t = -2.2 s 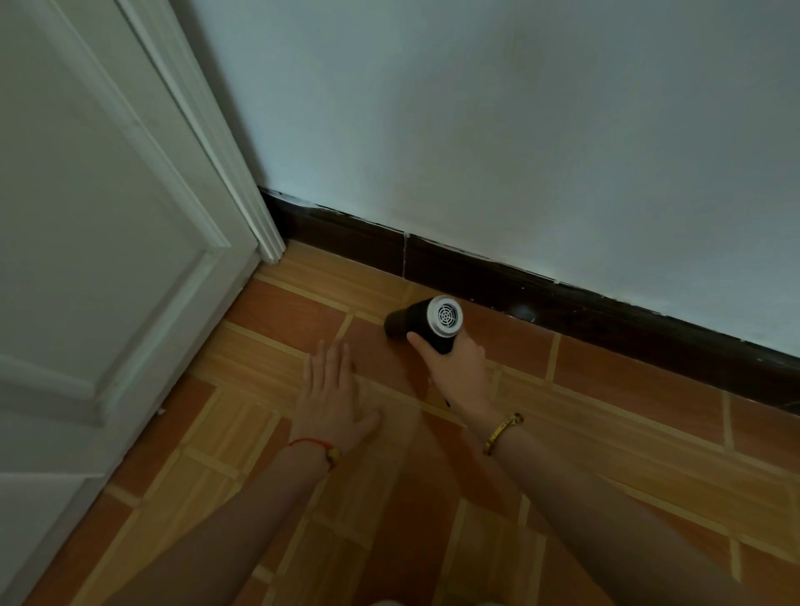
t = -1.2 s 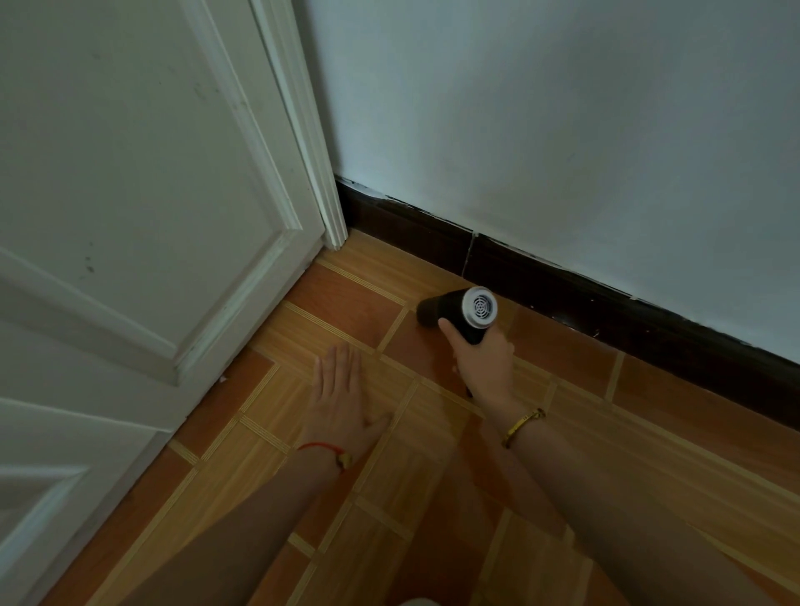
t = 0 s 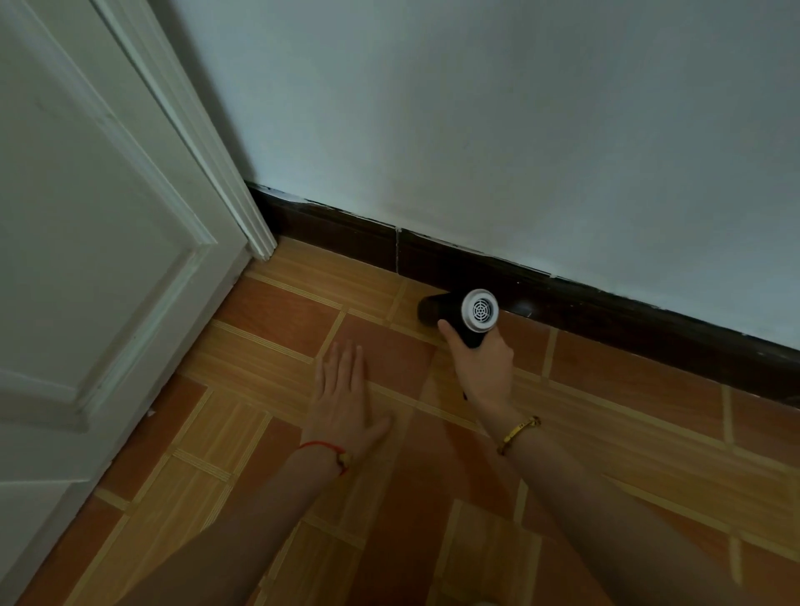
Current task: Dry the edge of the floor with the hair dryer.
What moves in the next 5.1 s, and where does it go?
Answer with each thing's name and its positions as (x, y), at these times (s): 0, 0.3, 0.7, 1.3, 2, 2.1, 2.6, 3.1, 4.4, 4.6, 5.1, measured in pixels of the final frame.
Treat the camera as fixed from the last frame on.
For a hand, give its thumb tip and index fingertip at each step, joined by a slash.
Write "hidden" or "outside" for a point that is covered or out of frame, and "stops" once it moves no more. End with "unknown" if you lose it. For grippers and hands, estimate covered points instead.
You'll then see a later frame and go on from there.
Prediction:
black hair dryer with silver grille: (462, 317) (439, 338) (487, 332) (481, 350) (539, 362) (529, 368) (579, 380) (582, 410) (616, 366) (593, 358) (685, 383)
left hand: (397, 405)/(356, 340) (416, 402)/(375, 337) (435, 404)/(397, 338) (449, 406)/(414, 339) (481, 415)/(446, 344) (487, 418)/(453, 346) (509, 437)/(478, 353) (539, 446)/(509, 363) (573, 440)/(539, 360) (563, 435)/(529, 360) (565, 439)/(534, 359)
right hand: (443, 322)/(471, 309) (421, 351)/(442, 334) (469, 339)/(491, 327) (465, 361)/(482, 349) (522, 370)/(539, 365) (512, 380)/(526, 378) (559, 386)/(579, 383) (559, 421)/(580, 426) (598, 371)/(618, 364) (576, 365)/(598, 353) (660, 380)/(687, 387)

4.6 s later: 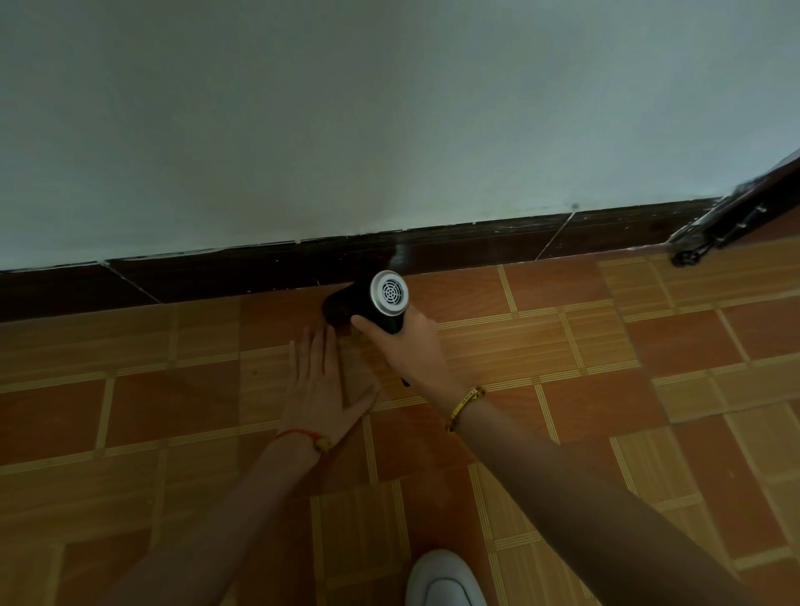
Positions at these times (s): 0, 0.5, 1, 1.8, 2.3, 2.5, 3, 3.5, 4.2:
black hair dryer with silver grille: (372, 301) (451, 286) (420, 330) (458, 371) (549, 373) (534, 378) (569, 331) (584, 292) (666, 270)
left hand: (378, 383)/(329, 328) (380, 386)/(331, 325) (388, 404)/(338, 337) (440, 421)/(392, 339) (477, 429)/(434, 342) (486, 426)/(445, 339) (502, 398)/(468, 311) (518, 362)/(490, 279) (571, 359)/(551, 280)
right hand: (356, 317)/(378, 293) (428, 295)/(457, 286) (403, 348)/(420, 338) (442, 386)/(459, 372) (528, 377)/(557, 368) (515, 387)/(536, 382) (549, 334)/(574, 331) (564, 292)/(584, 296) (649, 266)/(672, 276)

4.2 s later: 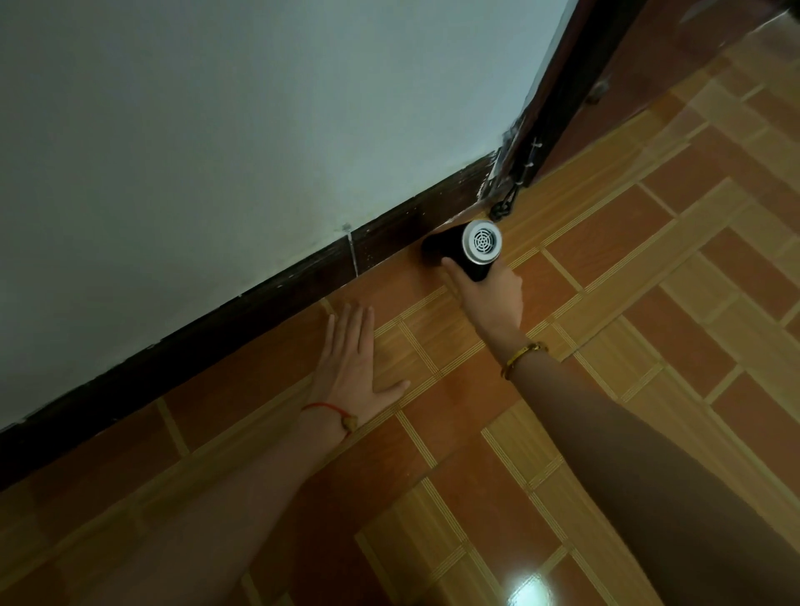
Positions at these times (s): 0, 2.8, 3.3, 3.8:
black hair dryer with silver grille: (468, 249) (548, 297) (623, 329) (579, 350)
right hand: (447, 256)/(479, 248) (526, 301)/(552, 303) (599, 328)/(635, 334) (558, 356)/(582, 357)

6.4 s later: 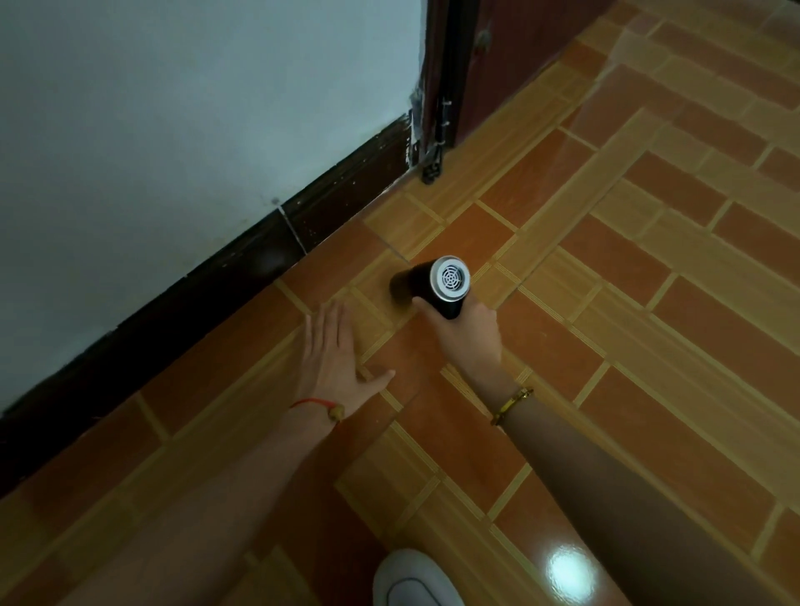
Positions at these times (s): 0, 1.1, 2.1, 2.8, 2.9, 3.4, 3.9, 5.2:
black hair dryer with silver grille: (436, 286) (484, 281) (556, 350) (412, 382) (400, 379) (385, 329) (277, 383) (174, 420)
left hand: (397, 369)/(343, 298) (405, 379)/(352, 306) (431, 436)/(376, 346) (396, 441)/(335, 355) (385, 441)/(321, 356) (321, 432)/(246, 366) (271, 461)/(199, 407) (179, 528)/(103, 513)
right hand: (416, 297)/(448, 286) (461, 288)/(497, 283) (528, 354)/(562, 351) (391, 402)/(420, 381) (380, 400)/(409, 374) (364, 345)/(402, 319) (260, 407)/(287, 384) (164, 443)/(197, 436)

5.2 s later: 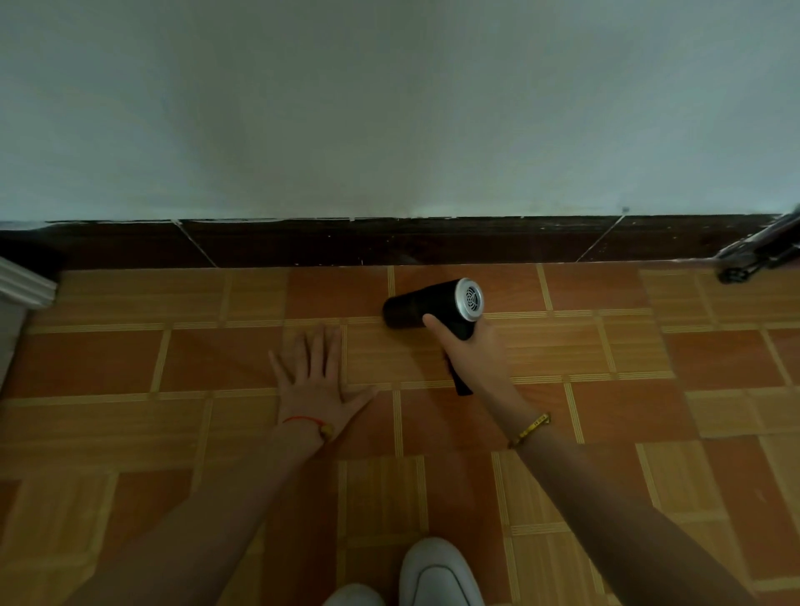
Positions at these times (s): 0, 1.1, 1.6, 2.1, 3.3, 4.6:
black hair dryer with silver grille: (441, 309) (440, 328) (491, 331) (475, 349) (383, 312) (296, 295)
left hand: (375, 382)/(331, 328) (376, 382)/(331, 328) (377, 384)/(332, 328) (376, 384)/(334, 329) (300, 383)/(252, 325) (222, 410)/(160, 367)
right hand: (426, 319)/(442, 332) (424, 337)/(440, 347) (472, 335)/(485, 350) (459, 358)/(472, 374) (367, 326)/(385, 328) (278, 308)/(307, 291)

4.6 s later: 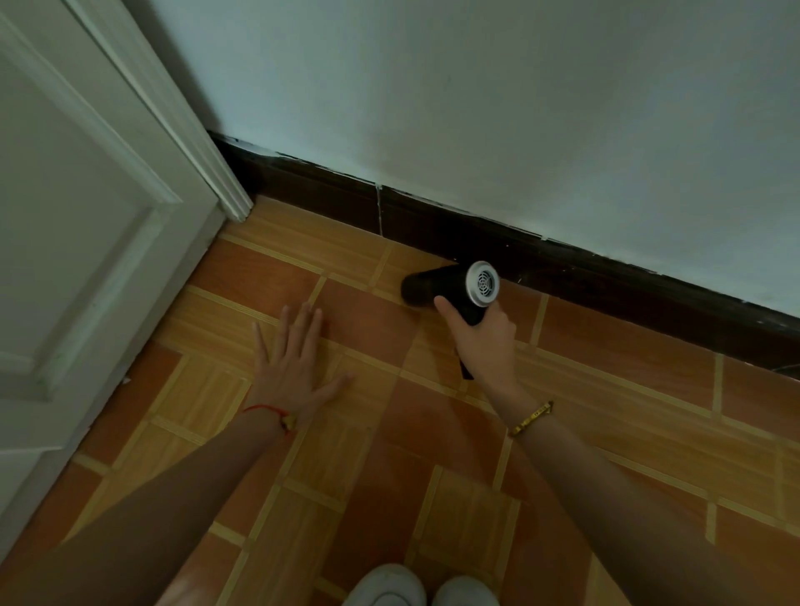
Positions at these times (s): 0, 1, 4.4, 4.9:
black hair dryer with silver grille: (458, 291) (358, 286) (273, 337) (379, 268)
left hand: (353, 370)/(316, 309) (303, 374)/(261, 318) (261, 413)/(191, 348) (283, 402)/(217, 333)
right hand: (440, 298)/(465, 291) (344, 298)/(364, 294) (258, 360)/(281, 335) (361, 277)/(390, 277)

